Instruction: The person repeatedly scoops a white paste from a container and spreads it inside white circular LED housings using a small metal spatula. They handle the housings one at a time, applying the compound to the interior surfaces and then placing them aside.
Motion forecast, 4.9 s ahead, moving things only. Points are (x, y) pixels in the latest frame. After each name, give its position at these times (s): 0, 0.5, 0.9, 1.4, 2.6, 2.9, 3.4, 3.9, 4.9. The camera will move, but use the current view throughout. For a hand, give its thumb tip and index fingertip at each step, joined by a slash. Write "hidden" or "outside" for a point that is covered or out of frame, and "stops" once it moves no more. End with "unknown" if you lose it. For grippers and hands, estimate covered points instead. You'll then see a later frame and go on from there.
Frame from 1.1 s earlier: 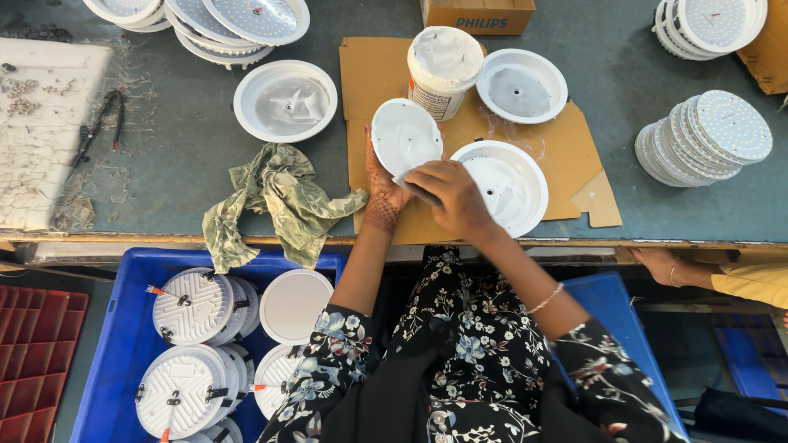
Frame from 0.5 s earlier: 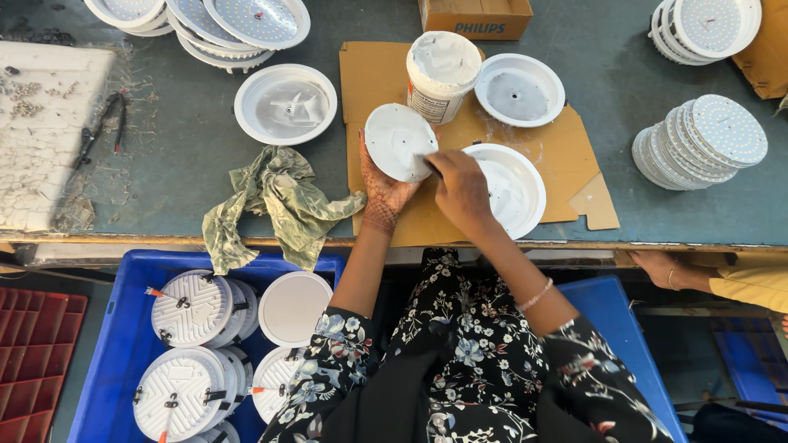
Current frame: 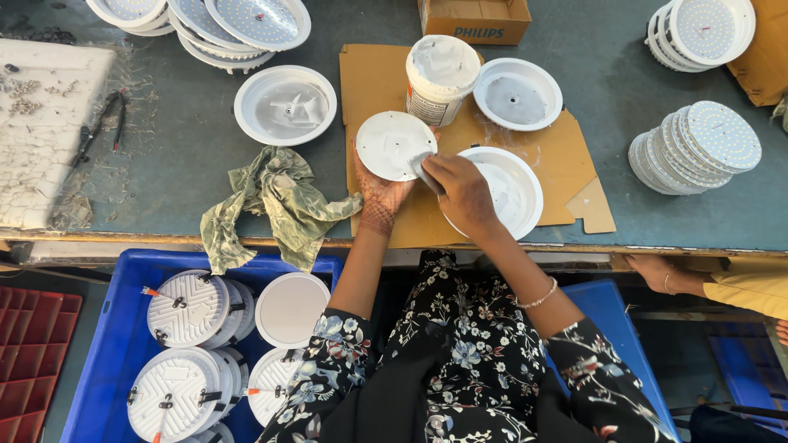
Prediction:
round white LED board: (395, 145) (391, 140) (476, 175) (462, 199) (462, 199) (450, 195) (497, 146) (581, 65) hidden
small metal spatula: (427, 171) (591, 166) (566, 175) (555, 177) (550, 180) (538, 179) (524, 191) (513, 191) (533, 177)
white circular LED housing: (500, 193) (500, 193) (500, 193) (500, 193) (500, 193) (475, 195) (533, 144) (595, 65) hidden
left hand: (353, 136)/(401, 115) (351, 127)/(398, 108) (482, 196)/(480, 151) (441, 147)/(478, 160) (284, 203)/(259, 186) (409, 211)/(393, 199) (455, 145)/(458, 143) (579, 50)/(579, 45) (487, 117)/(480, 104)
right hand: (439, 181)/(427, 161) (583, 170)/(585, 166) (568, 180)/(573, 171) (554, 182)/(556, 173) (550, 183)/(556, 177) (538, 185)/(541, 180) (515, 186)/(513, 182) (511, 192)/(506, 191) (536, 180)/(538, 174)

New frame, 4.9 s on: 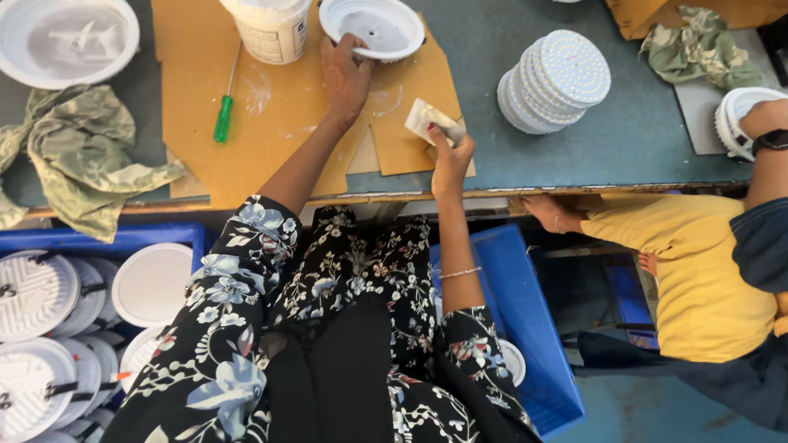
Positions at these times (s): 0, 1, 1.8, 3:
small metal spatula: (432, 123) outside outside outside
white circular LED housing: (372, 25) (334, 122) (336, 143) (335, 142)
left hand: (375, 55)/(364, 39) (315, 114)/(312, 94) (327, 118)/(330, 103) (329, 117)/(332, 103)
right hand: (434, 126)/(437, 119) outside outside outside

